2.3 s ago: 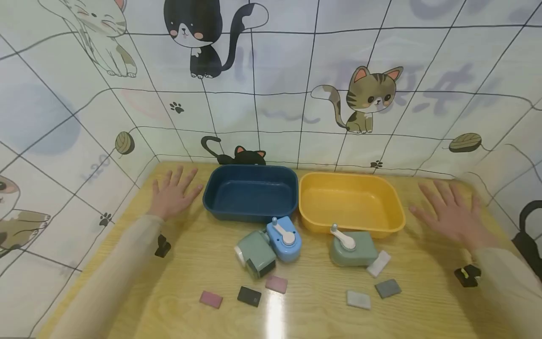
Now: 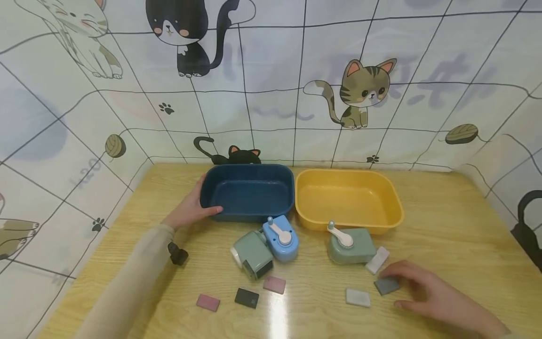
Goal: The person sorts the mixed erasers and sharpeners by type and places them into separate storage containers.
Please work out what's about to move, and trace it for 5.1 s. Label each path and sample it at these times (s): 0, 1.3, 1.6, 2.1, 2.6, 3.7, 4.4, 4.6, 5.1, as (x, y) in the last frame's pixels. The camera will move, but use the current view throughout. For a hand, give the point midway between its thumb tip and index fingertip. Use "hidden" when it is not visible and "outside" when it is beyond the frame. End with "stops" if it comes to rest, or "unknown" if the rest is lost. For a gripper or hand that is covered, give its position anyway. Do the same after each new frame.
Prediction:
dark gray eraser: (387, 285) (382, 287) (381, 284) (380, 275) (379, 257) (367, 208) (357, 199) (354, 197) (343, 193)
right hand: (390, 288) (380, 290) (380, 287) (378, 279) (378, 262) (366, 212) (355, 203) (354, 200) (344, 195)

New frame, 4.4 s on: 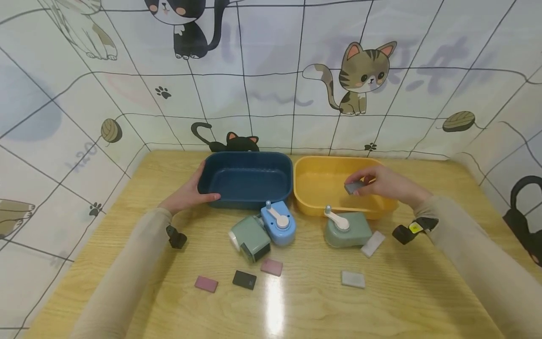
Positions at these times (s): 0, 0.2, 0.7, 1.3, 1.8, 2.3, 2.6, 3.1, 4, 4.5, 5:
dark gray eraser: (354, 186) (352, 184) (341, 180) (332, 174) (326, 171) (317, 170) (313, 170) (308, 173) (309, 180) stops
right hand: (353, 190) (351, 187) (341, 182) (332, 177) (325, 173) (316, 171) (313, 171) (310, 174) (313, 174) (315, 174) (321, 176)

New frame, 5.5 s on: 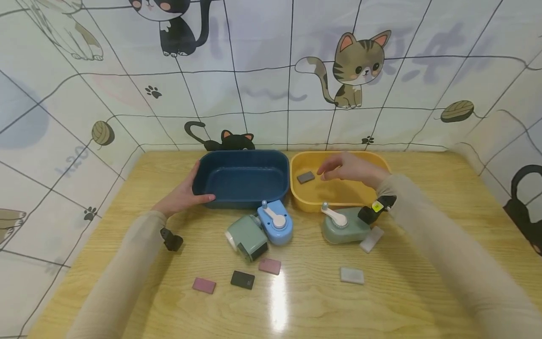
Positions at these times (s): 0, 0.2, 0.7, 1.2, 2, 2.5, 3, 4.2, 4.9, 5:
right hand: (322, 176) (327, 178) (336, 185) (340, 189) (350, 195) (359, 206) (365, 214) (380, 233) (376, 237) (377, 237)

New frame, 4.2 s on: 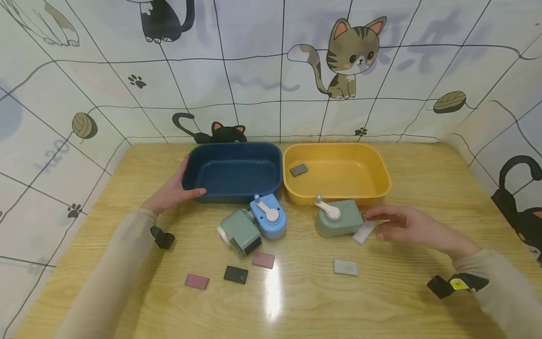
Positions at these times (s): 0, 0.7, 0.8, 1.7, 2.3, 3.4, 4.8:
long white eraser: (364, 232) (364, 232) (364, 232) (371, 238) (377, 235) (390, 218) (373, 194)
right hand: (373, 227) (369, 230) (370, 230) (368, 243) (372, 238) (387, 219) (368, 195)

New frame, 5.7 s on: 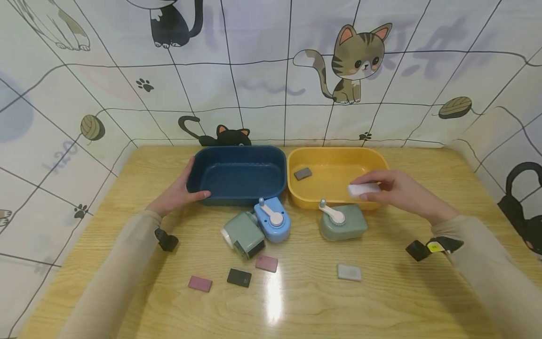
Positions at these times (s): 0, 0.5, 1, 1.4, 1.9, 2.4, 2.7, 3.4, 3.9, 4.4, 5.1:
long white eraser: (364, 189) (355, 183) (348, 180) (343, 178) (337, 173) (327, 165) (324, 167) (316, 170) (310, 170) (308, 179) (307, 179)
right hand: (359, 191) (350, 185) (345, 183) (339, 180) (333, 176) (324, 168) (322, 169) (316, 173) (311, 172) stops

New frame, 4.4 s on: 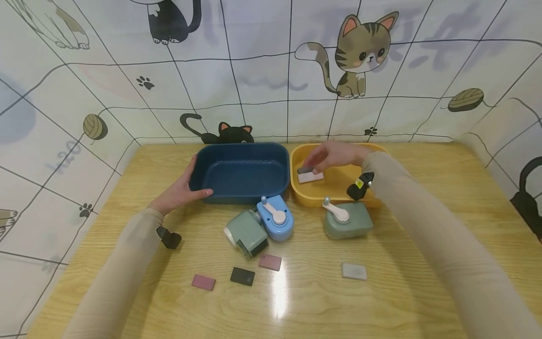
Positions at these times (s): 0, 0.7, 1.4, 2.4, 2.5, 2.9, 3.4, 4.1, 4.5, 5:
right hand: (312, 169) (314, 172) (322, 175) (333, 181) (335, 182) (343, 186) (349, 194) (350, 207) (351, 213) (355, 221)

